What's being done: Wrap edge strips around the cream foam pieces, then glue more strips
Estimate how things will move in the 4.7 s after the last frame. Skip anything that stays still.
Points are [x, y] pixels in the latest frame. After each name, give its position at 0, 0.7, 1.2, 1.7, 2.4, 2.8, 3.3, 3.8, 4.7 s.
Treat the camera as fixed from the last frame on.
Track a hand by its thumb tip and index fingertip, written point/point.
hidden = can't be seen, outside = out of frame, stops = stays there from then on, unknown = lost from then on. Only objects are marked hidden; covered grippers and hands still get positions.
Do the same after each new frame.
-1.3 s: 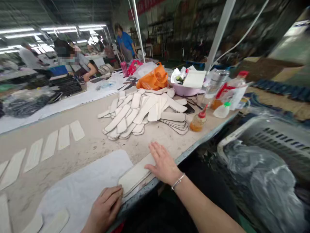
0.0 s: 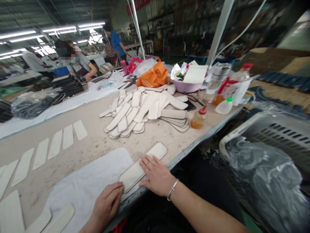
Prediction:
cream foam piece with glued strip: [142, 167] [145, 162] [147, 162] [146, 164] [154, 175] [155, 176] [152, 172] [153, 170] [138, 159]
left hand: [120, 194]/[124, 189] [144, 176]/[142, 161] [141, 188]/[141, 167] [135, 181]/[132, 162] [146, 181]/[143, 186] [149, 182]/[144, 186] [148, 177]/[143, 181] [149, 178]/[145, 180] [126, 163]/[127, 159]
right hand: [140, 184]/[140, 162] [152, 167]/[156, 149] [165, 151]/[170, 140] [158, 148]/[159, 140] [166, 140]/[164, 144] [165, 140]/[163, 144] [157, 155]/[155, 150] [155, 157]/[154, 156] [154, 158]/[154, 155]

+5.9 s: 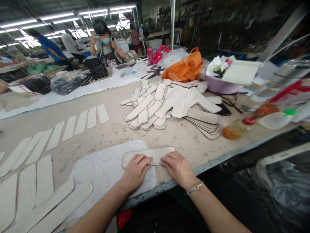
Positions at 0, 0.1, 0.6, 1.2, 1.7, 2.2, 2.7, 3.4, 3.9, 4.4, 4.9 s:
cream foam piece with glued strip: [149, 156] [150, 155] [150, 156] [152, 157] [151, 157] [149, 161] [165, 170] [175, 192] [174, 181] [177, 188] [175, 186]
left hand: [149, 165]/[153, 159] [149, 166]/[155, 159] [149, 165]/[156, 161] [147, 168]/[151, 161] [129, 170]/[135, 165] [133, 162]/[134, 154] [158, 183]/[154, 182] [176, 177]/[177, 176] [170, 164]/[168, 160] [171, 163]/[166, 158] [173, 163]/[168, 158]
right hand: [164, 163]/[161, 159] [164, 163]/[161, 151] [164, 163]/[161, 160] [164, 163]/[161, 161] [164, 163]/[162, 161] [170, 161]/[168, 152] [184, 148]/[178, 145] [182, 159]/[180, 152] [178, 157]/[177, 159] [175, 160]/[174, 153] [174, 158]/[170, 155]

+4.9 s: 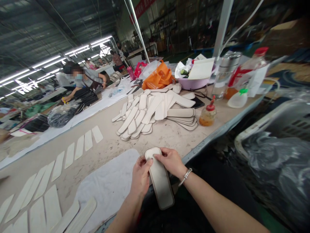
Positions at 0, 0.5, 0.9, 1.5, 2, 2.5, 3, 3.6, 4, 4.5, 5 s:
cream foam piece with glued strip: [159, 178] [160, 180] [159, 180] [159, 179] [157, 173] [156, 177] [152, 163] [142, 162] [147, 162] [150, 159] [147, 162]
left hand: [153, 159]/[151, 157] [150, 155]/[146, 157] [150, 154]/[145, 156] [149, 151]/[144, 155] [141, 148]/[138, 151] [137, 146]/[138, 149] [147, 173]/[152, 174] [131, 167]/[130, 167] [140, 171]/[143, 161] [150, 175]/[149, 160] [142, 171]/[146, 164]
right hand: [155, 156]/[153, 154] [152, 159]/[152, 153] [151, 159]/[152, 156] [153, 156]/[158, 162] [149, 162]/[152, 164] [148, 159]/[149, 167] [157, 144]/[153, 148] [155, 149]/[157, 142] [161, 149]/[162, 141] [160, 147]/[160, 144] [159, 145]/[160, 146]

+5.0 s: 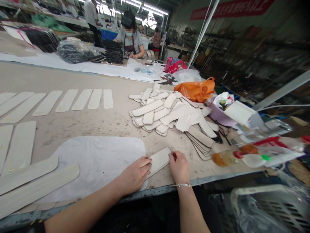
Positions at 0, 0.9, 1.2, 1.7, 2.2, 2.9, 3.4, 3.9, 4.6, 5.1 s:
cream foam piece with glued strip: [154, 164] [149, 163] [145, 169] [138, 175] [142, 185] [145, 183] [145, 186] [144, 186] [147, 174] [139, 184]
left hand: [149, 172]/[154, 167] [147, 169]/[149, 161] [143, 155]/[145, 151] [162, 147]/[161, 146] [161, 145]/[161, 143] outside/[146, 206] [131, 230]/[143, 206] [124, 221]/[144, 207] [131, 213]/[144, 206] [127, 216]/[142, 205]
right hand: [172, 155]/[171, 156] [152, 167]/[150, 169] [156, 167]/[155, 168] [162, 171]/[160, 174] outside [166, 156]/[165, 157] [162, 155]/[161, 157] [161, 155]/[161, 156] [137, 187]/[136, 166] [156, 152]/[162, 143]

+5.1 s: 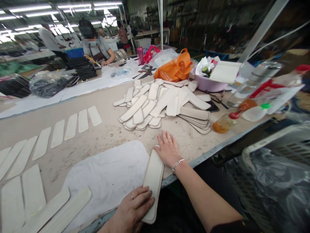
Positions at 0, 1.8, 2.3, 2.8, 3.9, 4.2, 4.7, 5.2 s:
cream foam piece with glued strip: [153, 181] [138, 87] [138, 101] stops
dark-edged beige foam piece: [194, 113] [194, 113] [194, 113] [200, 112] [151, 159] [151, 167] [150, 163] [151, 168]
thin cream strip: [94, 116] [94, 116] [94, 116] [94, 116] [94, 116] [96, 118] [95, 114] [120, 152]
left hand: [144, 215]/[155, 200] [155, 110]/[150, 92] [205, 120]/[200, 118] [195, 118]/[198, 117] [97, 128]/[94, 125] [101, 127]/[98, 124] [98, 121]/[97, 121] [77, 160]/[76, 153]
right hand: [154, 147]/[158, 136] [165, 167]/[165, 166] [158, 165]/[160, 169] unknown

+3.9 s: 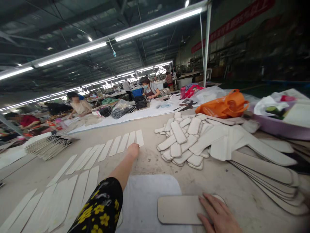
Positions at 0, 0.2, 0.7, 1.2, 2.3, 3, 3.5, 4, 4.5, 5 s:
dark-edged beige foam piece: [189, 210] [189, 225] [188, 217] [191, 227] stops
thin cream strip: [139, 138] [141, 140] [142, 137] [159, 184] [183, 211] [189, 214] stops
left hand: [141, 150]/[139, 147] [143, 149]/[142, 146] [144, 145]/[143, 144] [136, 181]/[135, 174] [161, 212]/[155, 218] [158, 212]/[156, 217] outside/[160, 222] outside/[163, 231] stops
right hand: [201, 215]/[199, 200] [199, 216]/[197, 201] outside/[187, 206] [204, 200]/[197, 191] [223, 206]/[224, 205] [223, 207]/[223, 207] [222, 208]/[222, 205] [222, 207]/[222, 204] [225, 208]/[221, 202] [225, 209]/[221, 200]

